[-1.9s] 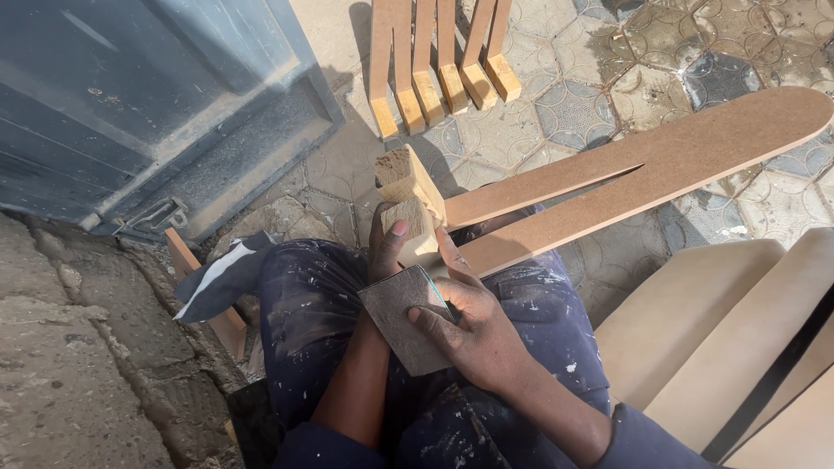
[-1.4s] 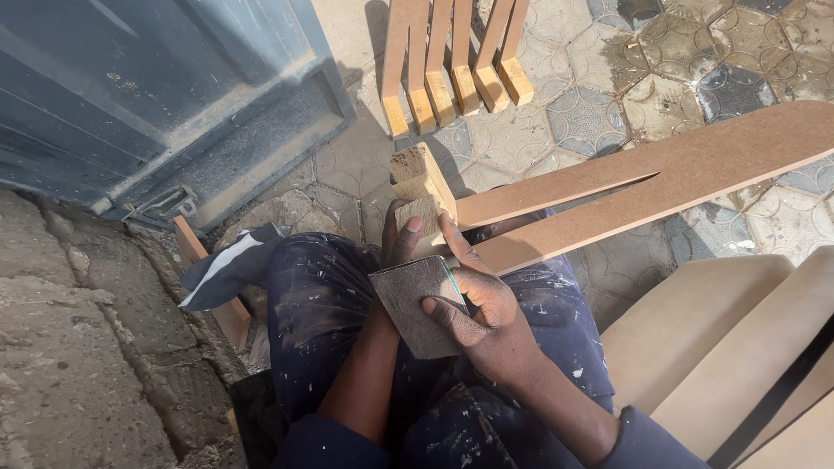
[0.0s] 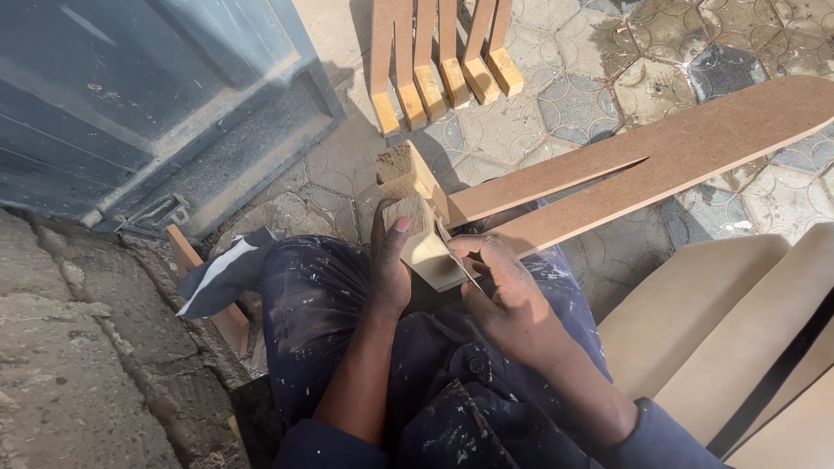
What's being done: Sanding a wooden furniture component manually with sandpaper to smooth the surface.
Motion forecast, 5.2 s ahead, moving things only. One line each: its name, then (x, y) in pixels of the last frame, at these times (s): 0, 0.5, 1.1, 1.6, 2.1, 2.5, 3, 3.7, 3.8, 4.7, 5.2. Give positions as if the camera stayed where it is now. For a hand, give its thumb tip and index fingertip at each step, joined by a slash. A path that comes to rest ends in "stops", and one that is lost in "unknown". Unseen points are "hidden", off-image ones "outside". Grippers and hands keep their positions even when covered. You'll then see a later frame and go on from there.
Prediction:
gray sandpaper square: (461, 263) (452, 266) (463, 265) (462, 250) (457, 256) (454, 255) (449, 256) (414, 313) (406, 304) (410, 299) (412, 300)
left hand: (390, 217)/(396, 194) (392, 219)/(394, 200) (401, 227)/(397, 205) (403, 222)/(399, 200) (407, 228)/(402, 204) (409, 230)/(401, 208) (395, 221)/(393, 199) (393, 212)/(392, 192) stops
right hand: (464, 285)/(445, 240) (429, 288)/(437, 234) (464, 270)/(448, 251) (460, 247)/(449, 266) (449, 255)/(441, 241) (457, 264)/(451, 234) (448, 267)/(435, 240) (424, 303)/(412, 304) (417, 291)/(401, 291) (425, 284)/(433, 295) (418, 291)/(419, 303)

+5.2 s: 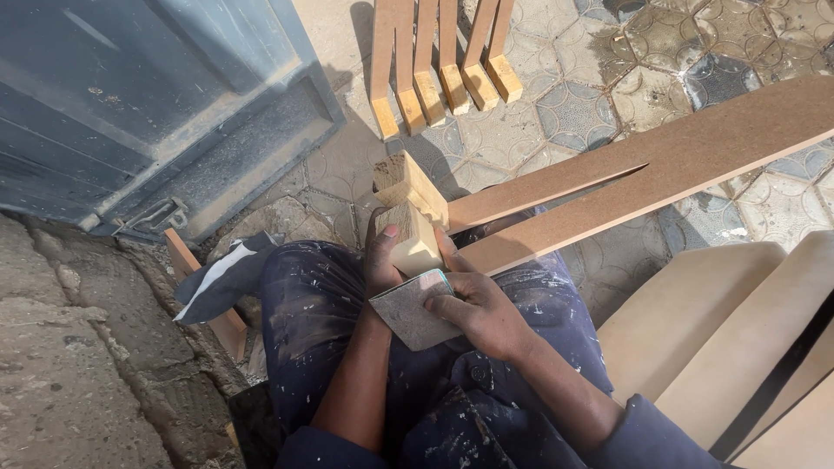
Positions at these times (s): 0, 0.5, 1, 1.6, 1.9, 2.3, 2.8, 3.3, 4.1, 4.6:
gray sandpaper square: (416, 309) (411, 306) (422, 314) (451, 293) (501, 255) (469, 265) (451, 284) (459, 261) (453, 246) (442, 252)
left hand: (390, 220)/(389, 202) (394, 220)/(395, 204) (390, 224)/(388, 206) (390, 222)/(395, 202) (389, 224)/(398, 201) (388, 220)/(401, 195) (388, 217)/(401, 190) (404, 223)/(407, 200) (393, 220)/(394, 199) (389, 222)/(391, 204)
right hand: (421, 300)/(422, 311) (411, 293)/(395, 280) (430, 301)/(443, 322) (446, 286)/(447, 301) (517, 244)/(522, 244) (475, 279)/(462, 261) (434, 335)/(442, 244) (470, 282)/(448, 243) (457, 256)/(451, 251) (450, 264)/(432, 228)

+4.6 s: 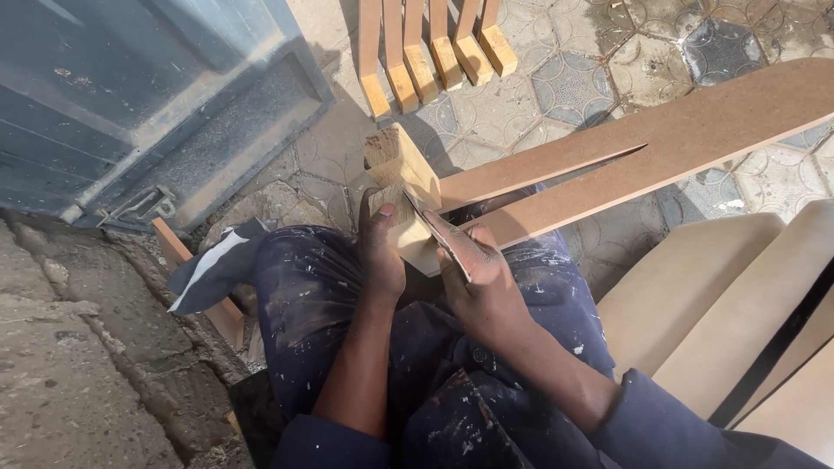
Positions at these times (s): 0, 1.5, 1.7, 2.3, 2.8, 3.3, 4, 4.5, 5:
forked wooden board with block feet: (571, 195) (561, 191) (561, 195) (558, 197) (571, 189) (560, 193) (588, 179) (562, 193) (563, 194)
gray sandpaper square: (438, 234) (430, 221) (420, 218) (422, 226) (502, 191) (411, 215) (537, 195) (463, 225) (452, 223)
right hand: (447, 247)/(428, 210) (444, 238)/(426, 212) (435, 232)/(414, 197) (428, 240)/(406, 205) (509, 200)/(502, 195) (415, 244)/(399, 228) (514, 215)/(483, 210) (492, 228)/(441, 259) (468, 234)/(414, 272)

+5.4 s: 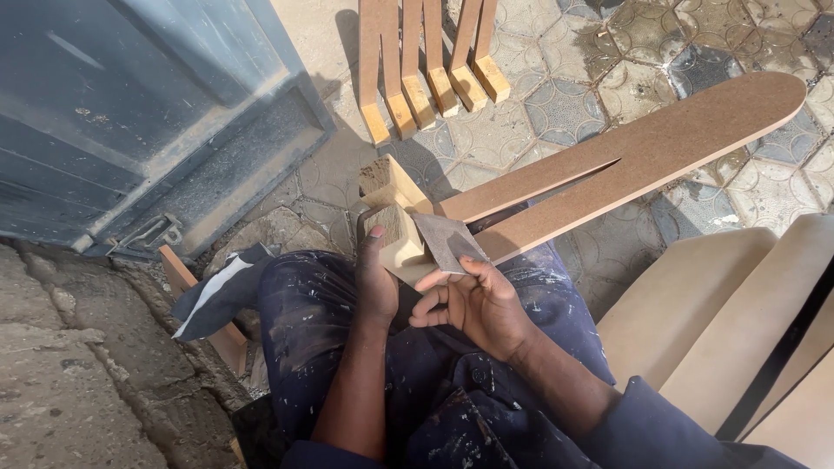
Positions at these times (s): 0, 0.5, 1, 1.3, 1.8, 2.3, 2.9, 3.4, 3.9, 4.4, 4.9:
gray sandpaper square: (451, 244) (437, 225) (445, 238) (454, 249) (498, 202) (463, 237) (466, 242) (451, 232) (451, 232) (469, 244) (470, 247)
right hand: (467, 259)/(416, 291) (457, 241)/(403, 286) (456, 254)/(403, 299) (465, 259)/(412, 291) (486, 227)/(442, 216) (495, 246)/(459, 232) (462, 235)/(434, 243) (434, 240)/(421, 238) (426, 251)/(424, 235) (446, 246)/(437, 247) (458, 261)/(456, 258)

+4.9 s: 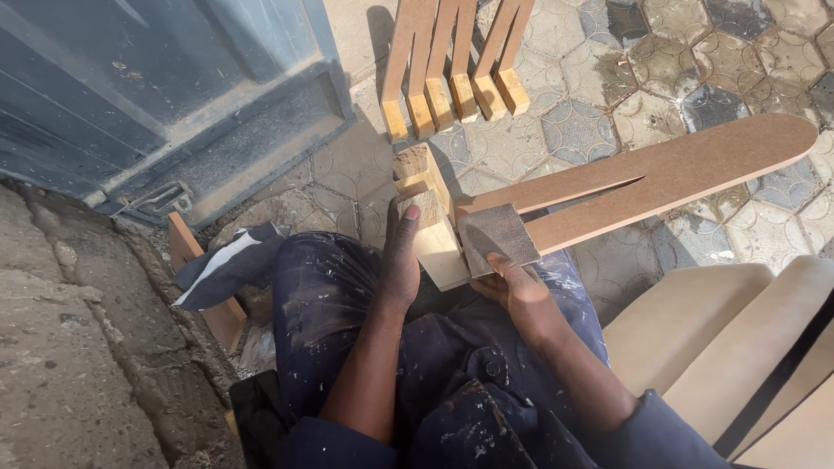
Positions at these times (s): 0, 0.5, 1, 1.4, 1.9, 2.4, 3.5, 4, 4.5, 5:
gray sandpaper square: (498, 240) (483, 262) (493, 254) (474, 247) (481, 240) (480, 248) (469, 237) (473, 256) (479, 247) (473, 251)
left hand: (409, 204)/(409, 175) (443, 228)/(412, 189) (465, 285)/(447, 237) (445, 283)/(441, 239) (444, 278)/(439, 237) (443, 281)/(439, 236) (449, 279)/(440, 221) (443, 278)/(437, 230) stops
right hand: (487, 251)/(480, 251) (501, 299)/(496, 309) (486, 277)/(482, 280) (477, 266)/(467, 265) (484, 267)/(474, 272) (482, 272)/(471, 272) (469, 250)/(455, 241) (473, 277)/(458, 263) (479, 256)/(463, 262) (471, 250)/(457, 247)

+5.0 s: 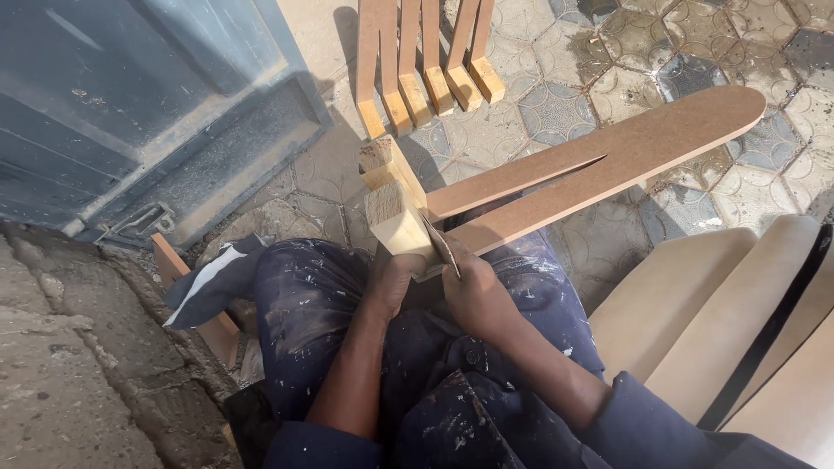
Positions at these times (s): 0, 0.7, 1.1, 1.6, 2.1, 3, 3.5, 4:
gray sandpaper square: (439, 242) (440, 223) (470, 214) (448, 220) (444, 219) (449, 221) (449, 225) (435, 208)
right hand: (436, 242)/(424, 240) (441, 237)/(432, 228) (511, 192)/(513, 204) (476, 205)/(456, 201) (476, 211)/(436, 213) (476, 245)/(441, 231) (484, 222)/(437, 218) (455, 210)/(425, 208)

